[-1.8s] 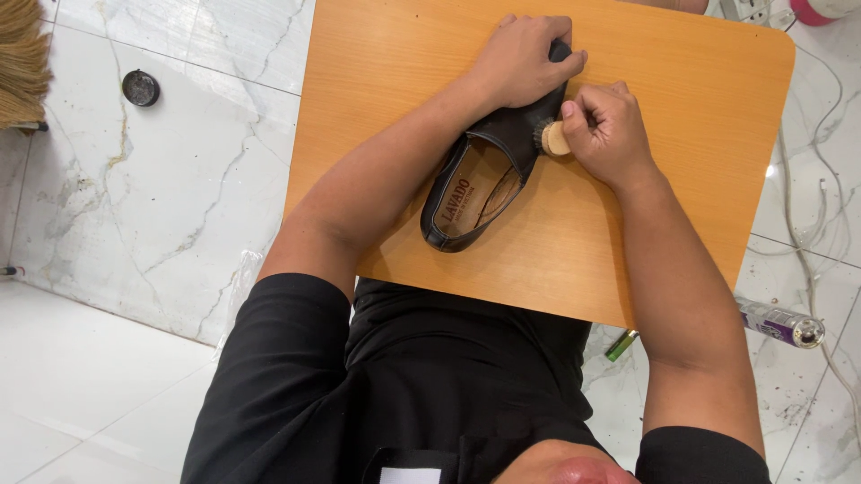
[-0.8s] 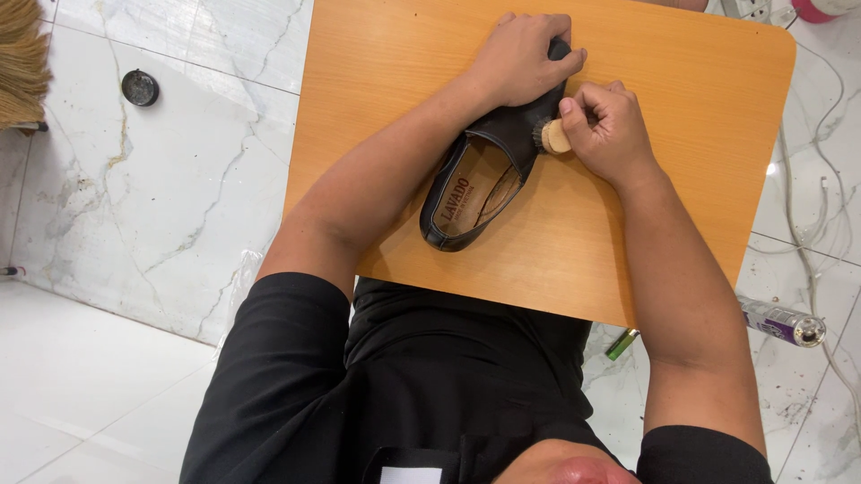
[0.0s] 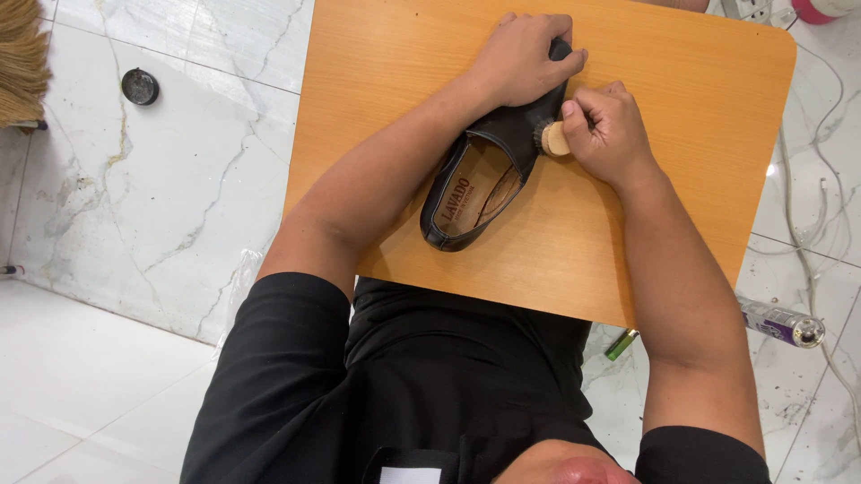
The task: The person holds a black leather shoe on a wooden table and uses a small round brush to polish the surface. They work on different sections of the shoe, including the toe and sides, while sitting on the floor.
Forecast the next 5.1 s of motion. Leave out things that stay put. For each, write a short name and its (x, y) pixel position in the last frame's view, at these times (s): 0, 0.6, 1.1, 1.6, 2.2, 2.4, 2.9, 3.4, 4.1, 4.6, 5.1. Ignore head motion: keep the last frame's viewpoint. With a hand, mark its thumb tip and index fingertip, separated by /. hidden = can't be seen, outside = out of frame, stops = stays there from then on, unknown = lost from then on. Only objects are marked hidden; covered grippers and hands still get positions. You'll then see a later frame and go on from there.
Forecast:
small round wooden brush: (554, 138) (554, 139) (553, 138) (556, 121) (557, 120) (546, 144) (568, 111) (549, 140) (564, 124) (557, 129) (559, 130)
right hand: (567, 106)/(579, 134) (566, 106)/(578, 134) (566, 106)/(578, 133) (569, 94)/(586, 118) (564, 95)/(586, 116) (550, 117)/(576, 130) (573, 87)/(596, 110) (554, 113)/(581, 129) (566, 101)/(595, 119) (560, 101)/(564, 114) (568, 99)/(587, 127)

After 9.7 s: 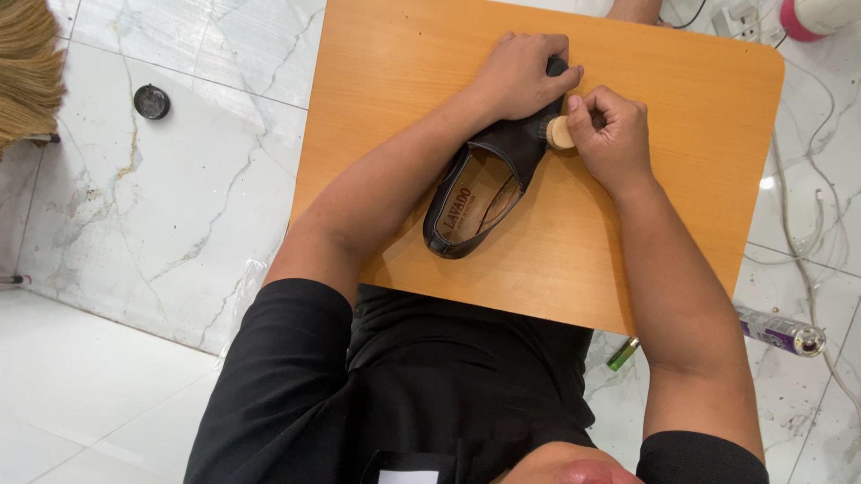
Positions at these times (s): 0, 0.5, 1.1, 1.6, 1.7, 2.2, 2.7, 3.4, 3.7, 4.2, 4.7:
right hand: (572, 100)/(577, 124) (571, 101)/(575, 126) (571, 98)/(578, 128) (571, 100)/(577, 127) (571, 99)/(576, 127) (570, 102)/(578, 130) (561, 110)/(574, 132) (563, 107)/(573, 127) (562, 111)/(574, 130) (567, 102)/(579, 126) (557, 115)/(570, 132)

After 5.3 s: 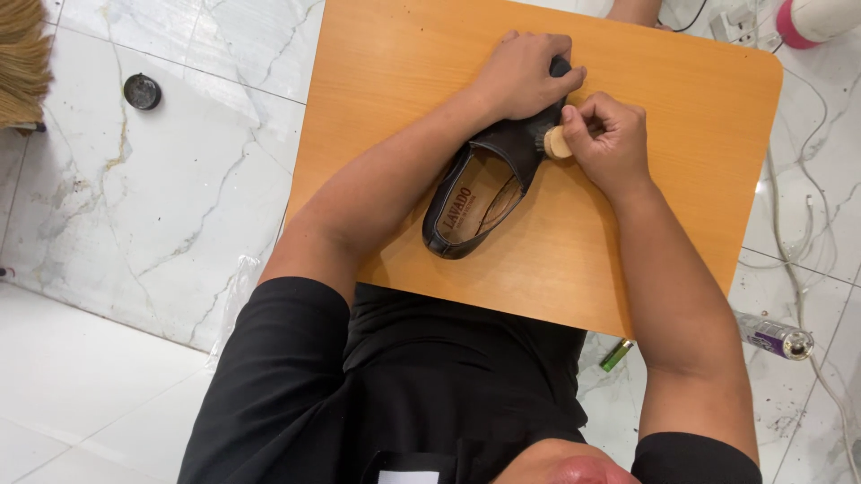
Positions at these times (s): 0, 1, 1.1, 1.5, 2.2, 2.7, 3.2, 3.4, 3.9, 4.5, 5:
small round wooden brush: (557, 142) (558, 141) (561, 140) (561, 141) (556, 148) (558, 142) (566, 129) (531, 170) (524, 177) (536, 160) (527, 172)
right hand: (567, 112)/(575, 133) (570, 112)/(578, 132) (569, 111)/(577, 131) (571, 110)/(576, 130) (566, 120)/(571, 137) (566, 115)/(577, 134) (574, 100)/(586, 122) (542, 138)/(555, 152) (532, 145)/(549, 160) (545, 132)/(554, 150) (532, 145)/(546, 158)

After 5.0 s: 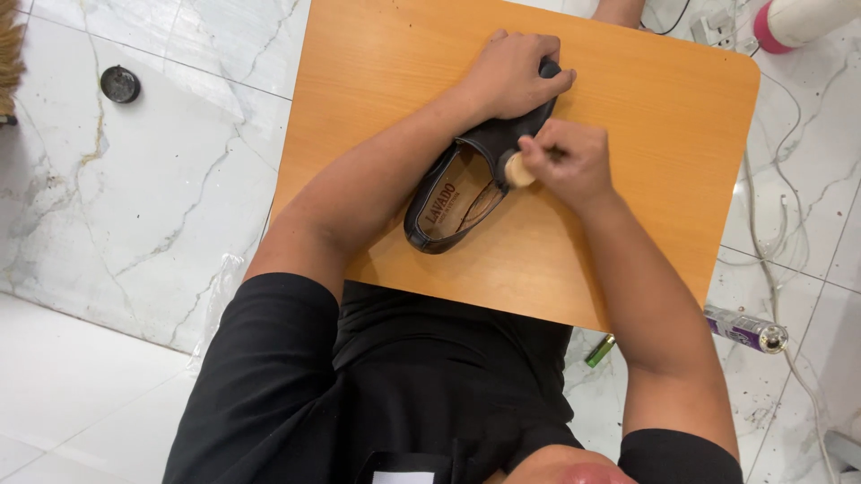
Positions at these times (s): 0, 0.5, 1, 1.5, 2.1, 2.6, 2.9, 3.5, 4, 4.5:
small round wooden brush: (518, 168) (523, 160) (566, 121) stops
right hand: (524, 142)/(537, 155) (534, 130)/(543, 151) (580, 91)/(588, 120) (581, 89)/(587, 118) (578, 91)/(582, 117) (577, 90)/(582, 117) (579, 91)/(591, 96) (588, 87)/(602, 105) (590, 90)/(605, 89) (584, 88)/(591, 98)

